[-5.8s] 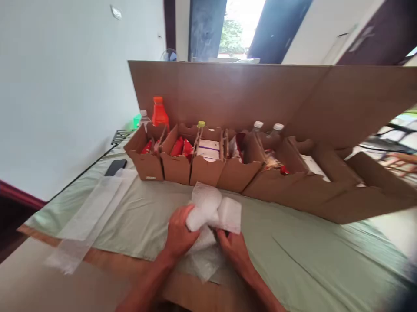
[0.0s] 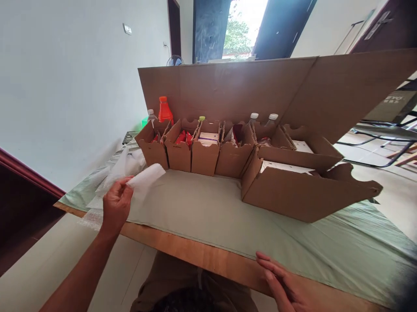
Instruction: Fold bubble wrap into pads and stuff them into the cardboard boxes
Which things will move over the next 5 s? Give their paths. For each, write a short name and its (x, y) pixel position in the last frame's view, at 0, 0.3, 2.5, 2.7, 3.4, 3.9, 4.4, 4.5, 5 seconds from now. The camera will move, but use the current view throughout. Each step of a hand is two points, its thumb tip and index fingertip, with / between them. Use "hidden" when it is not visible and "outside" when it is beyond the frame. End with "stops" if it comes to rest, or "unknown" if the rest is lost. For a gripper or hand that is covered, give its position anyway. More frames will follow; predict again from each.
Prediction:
long bubble wrap sheet: (145, 180) (195, 212) (224, 248) (216, 242) (195, 224) (191, 222) stops
left hand: (133, 185)/(136, 182) (180, 209)/(183, 204) (209, 232)/(221, 218) (224, 248)/(250, 245) (169, 210)/(172, 203) (190, 233)/(193, 230) (198, 231)/(194, 230) (204, 234)/(206, 232) (206, 225)/(206, 224)
right hand: (258, 269)/(250, 258) (220, 252)/(225, 217) unknown

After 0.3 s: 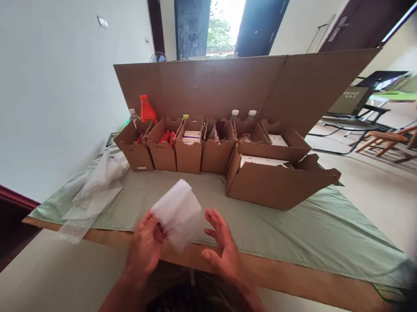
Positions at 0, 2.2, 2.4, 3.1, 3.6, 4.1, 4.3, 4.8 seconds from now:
long bubble wrap sheet: (177, 212) (209, 244) (202, 238) (182, 223) (177, 222) stops
left hand: (161, 211)/(165, 205) (195, 230)/(206, 215) (209, 244)/(232, 238) (154, 212)/(158, 204) (176, 233)/(179, 229) (184, 229)/(181, 229) (190, 232)/(192, 230) (192, 223)/(192, 222)

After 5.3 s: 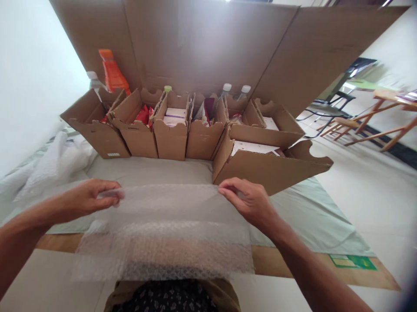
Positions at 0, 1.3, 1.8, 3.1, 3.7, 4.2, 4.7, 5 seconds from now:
long bubble wrap sheet: (166, 232) (167, 216) (166, 216) (179, 223) (182, 223) (187, 211) (186, 205) (185, 205)
left hand: (120, 199)/(116, 202) (170, 220)/(173, 199) (151, 262)/(160, 226) (128, 212)/(123, 206) (163, 162)/(167, 149) (175, 294)/(180, 234) (170, 233)/(174, 210) (174, 242)/(179, 223)
right hand: (221, 188)/(220, 191) (187, 223)/(188, 201) (227, 265)/(216, 244) (229, 216)/(227, 206) (210, 271)/(204, 239) (215, 248)/(198, 240) (209, 247)/(202, 228) (208, 241)/(193, 235)

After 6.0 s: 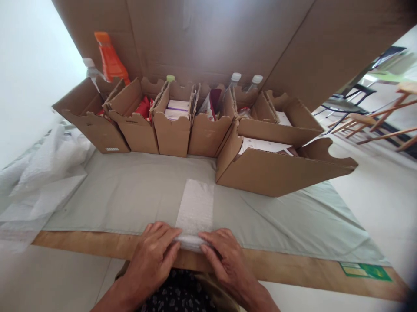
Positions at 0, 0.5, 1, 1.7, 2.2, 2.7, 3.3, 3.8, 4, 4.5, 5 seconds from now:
cardboard box holding a white carton: (277, 165) (277, 165) (277, 165) (277, 165) (277, 165) (277, 165) (277, 165) (277, 165) (277, 165) (279, 170) (329, 171)
long bubble wrap sheet: (194, 218) (194, 223) (196, 210) (217, 250) hidden outside outside stops
left hand: (176, 241)/(184, 233) (180, 240)/(187, 227) (174, 222)/(173, 209) (210, 255)/(215, 253) (255, 163)/(273, 150) (252, 162)/(272, 162) (247, 164)/(266, 146) (249, 176)/(244, 146) (247, 176)/(238, 146) (246, 182)/(234, 154) (246, 194)/(233, 156)
right hand: (206, 245)/(197, 236) (206, 242)/(197, 233) (206, 226)/(200, 216) (217, 262)/(213, 246) outside (365, 142)/(365, 143) (376, 148)/(361, 148) (349, 155)/(322, 169) (371, 161)/(337, 160) (316, 186)/(305, 178) outside

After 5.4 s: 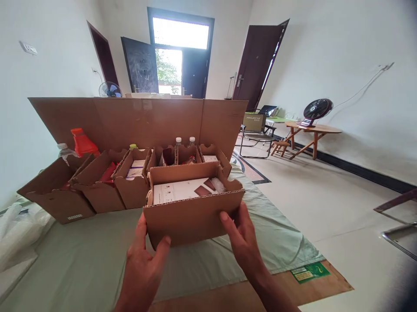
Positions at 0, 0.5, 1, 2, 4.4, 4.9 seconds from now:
cardboard box holding a white carton: (192, 206) (225, 220) (270, 232) (261, 189) (229, 171) (229, 171)
cardboard box holding a white carton: (212, 158) (212, 158) (212, 158) (212, 158) (212, 158) (166, 219)
left hand: (161, 230)/(153, 206) (197, 266)/(182, 228) (224, 226)/(222, 200) (217, 256)/(221, 233) (147, 222)/(149, 206) (159, 244)/(149, 208)
right hand: (223, 208)/(223, 196) (263, 216)/(253, 206) (292, 265)/(303, 251) (257, 205)/(291, 197) (203, 235)/(192, 235) (177, 246)/(174, 236)

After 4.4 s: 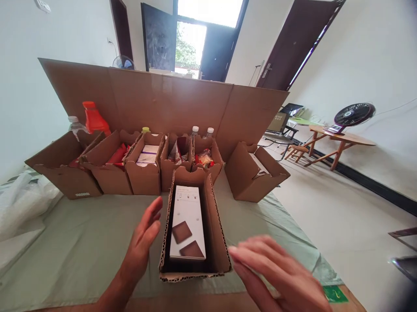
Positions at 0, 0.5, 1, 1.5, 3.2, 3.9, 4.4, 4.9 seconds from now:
cardboard box holding a white carton: (192, 230) (185, 222) (206, 217) (202, 220) (206, 188) stops
square bubble wrap sheet: hidden hidden hidden hidden hidden (77, 266) (92, 254) (143, 260)
left hand: (159, 218)/(160, 199) (172, 247)/(161, 203) (170, 230)/(155, 202) (170, 226)/(161, 207) outside (41, 283)/(57, 282) (65, 272)/(66, 275) outside
right hand: (230, 252)/(217, 249) (190, 250)/(188, 239) (261, 234)/(257, 226) (224, 251)/(229, 226) unknown

